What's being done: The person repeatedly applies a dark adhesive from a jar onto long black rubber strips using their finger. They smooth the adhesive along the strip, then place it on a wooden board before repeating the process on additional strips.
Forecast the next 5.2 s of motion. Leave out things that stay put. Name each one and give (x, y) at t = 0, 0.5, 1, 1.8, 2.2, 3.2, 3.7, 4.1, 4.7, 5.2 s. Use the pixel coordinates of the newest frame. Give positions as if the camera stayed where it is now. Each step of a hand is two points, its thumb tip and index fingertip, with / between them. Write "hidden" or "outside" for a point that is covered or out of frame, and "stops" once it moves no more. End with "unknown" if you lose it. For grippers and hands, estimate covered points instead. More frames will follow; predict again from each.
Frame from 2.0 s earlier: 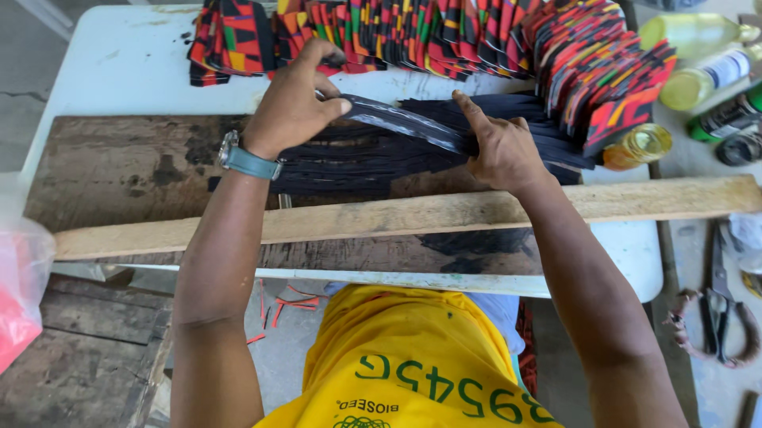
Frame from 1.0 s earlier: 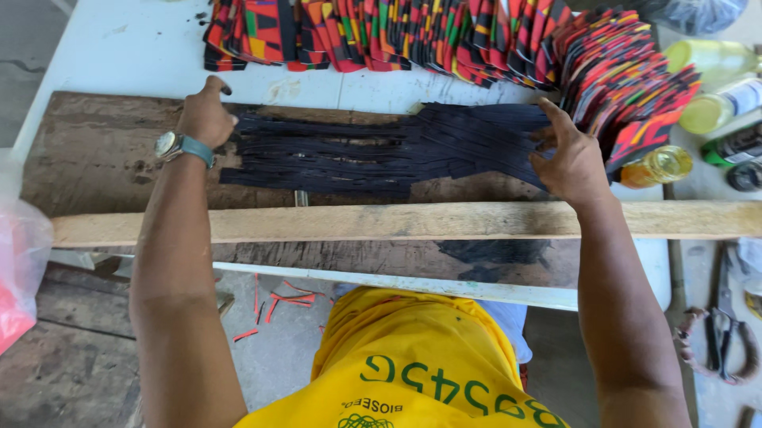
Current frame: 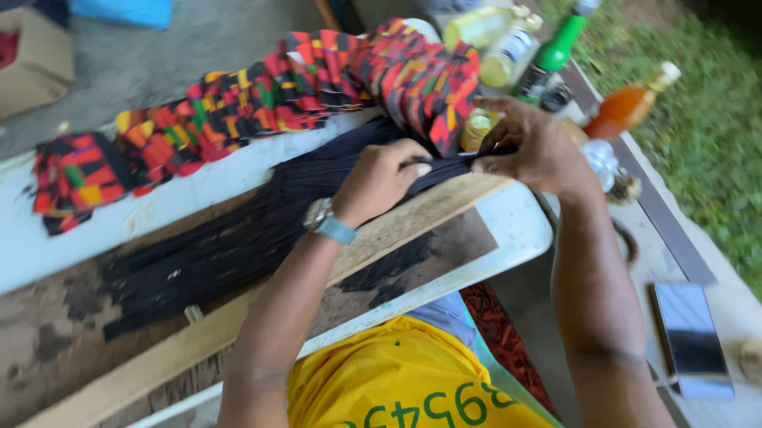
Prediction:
long black strip: (438, 171) (472, 189) (456, 195) (454, 191) (459, 194) (453, 197) stops
left hand: (433, 167)/(431, 145) (395, 229)/(393, 216) (374, 234)/(365, 215) (372, 228)/(365, 212) (376, 226)/(367, 208) (371, 229)/(358, 209) (369, 225)/(353, 206) stops
right hand: (475, 167)/(475, 106) (565, 157)/(601, 99) (546, 153)/(553, 101) (551, 144)/(513, 122) (553, 170)/(570, 117) (546, 227)/(546, 168) (521, 228)/(523, 170) (502, 241)/(499, 185) (490, 249)/(489, 186) (463, 257)/(468, 193)

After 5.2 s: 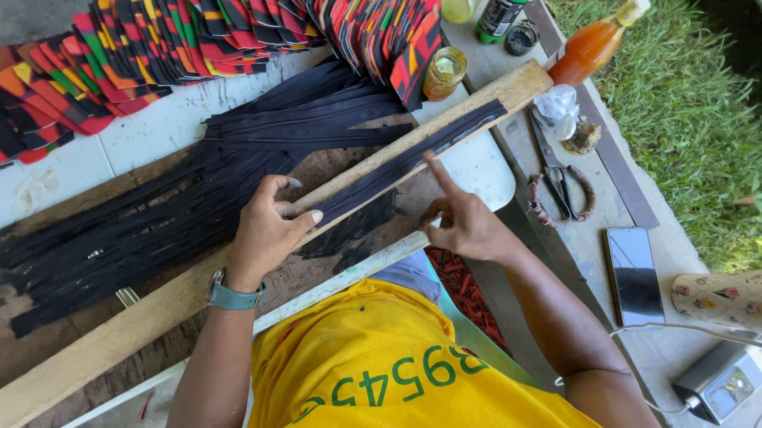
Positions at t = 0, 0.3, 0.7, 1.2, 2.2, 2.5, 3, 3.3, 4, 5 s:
right hand: (429, 230)/(428, 157) (431, 226)/(439, 151) (456, 116)/(460, 92) (457, 93)/(454, 78) (394, 243)/(398, 164) (395, 246)/(396, 174) (404, 236)/(404, 174) (431, 151)/(427, 114) (484, 79)/(440, 70) (406, 244)/(394, 172)

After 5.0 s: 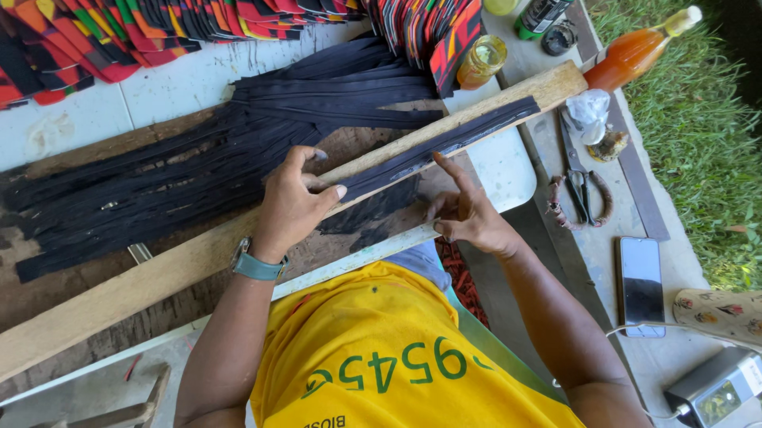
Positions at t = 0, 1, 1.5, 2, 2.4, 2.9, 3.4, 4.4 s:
long black strip: (435, 149) (431, 154) (430, 149) (444, 140) (476, 28) (440, 147) (436, 147) (431, 144)
left hand: (342, 189)/(321, 154) (343, 192)/(321, 155) (340, 190)/(320, 152) (360, 173)/(362, 143) (482, 111)/outside (353, 186)/(339, 130) (344, 185)/(325, 138) (343, 185)/(327, 139)
right hand: (432, 241)/(426, 167) (381, 258)/(381, 185) (379, 243)/(365, 194) (375, 171)/(332, 67) (502, 29)/outside (537, 99)/(574, 51) (536, 88)/(507, 47) (560, 111)/(555, 54)

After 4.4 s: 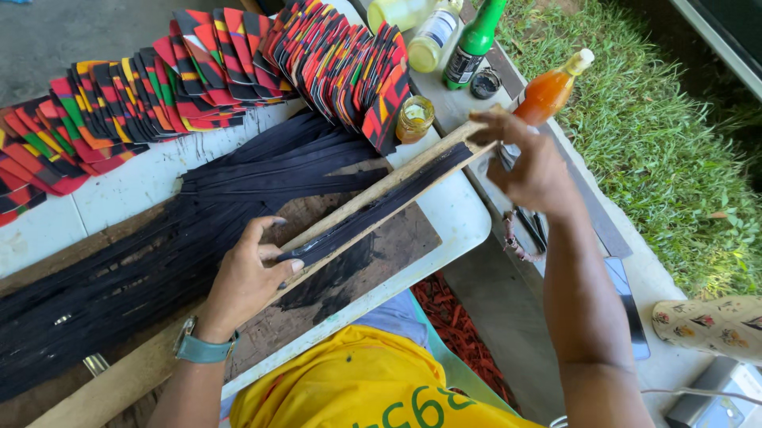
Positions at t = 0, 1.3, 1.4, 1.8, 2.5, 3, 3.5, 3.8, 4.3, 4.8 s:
left hand: (299, 264)/(277, 220) (301, 274)/(272, 233) (301, 274)/(272, 233) (298, 273)/(268, 234) stops
right hand: (490, 160)/(471, 112) (482, 215)/(491, 148) (478, 226)/(477, 158) (468, 229)/(462, 163) (445, 246)/(438, 180) (444, 198)/(431, 163) (457, 129)/(425, 118) (476, 134)/(440, 111) (446, 259)/(430, 187) (425, 265)/(414, 192)

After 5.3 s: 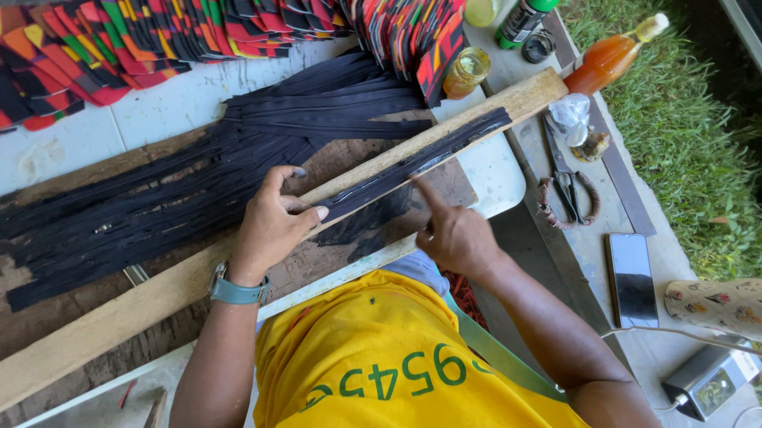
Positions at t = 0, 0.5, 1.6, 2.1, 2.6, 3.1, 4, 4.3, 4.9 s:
right hand: (427, 233)/(420, 176) (490, 82)/(484, 59) (406, 246)/(415, 166) (385, 257)/(394, 181) (372, 257)/(377, 189) (385, 213)/(372, 185) (520, 84)/(477, 69) (438, 229)/(410, 154) (380, 247)/(363, 181)

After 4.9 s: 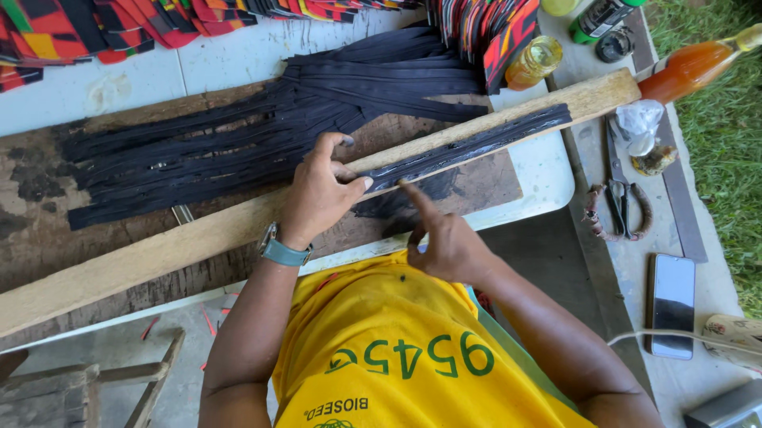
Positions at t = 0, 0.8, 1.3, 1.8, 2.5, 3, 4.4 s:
long black strip: (464, 147) (464, 150) (456, 153) (461, 153) (459, 150) (456, 150) (173, 71)
left hand: (368, 181)/(348, 141) (369, 180)/(348, 141) (366, 183)/(346, 143) (364, 185)/(343, 144) (360, 184)/(338, 143) (358, 180)/(336, 140) (40, 78)/outside
right hand: (421, 241)/(417, 171) (434, 226)/(434, 169) (520, 112)/(533, 89) (545, 84)/(550, 66) (423, 242)/(444, 168) (406, 238)/(395, 184) (414, 214)/(381, 164)

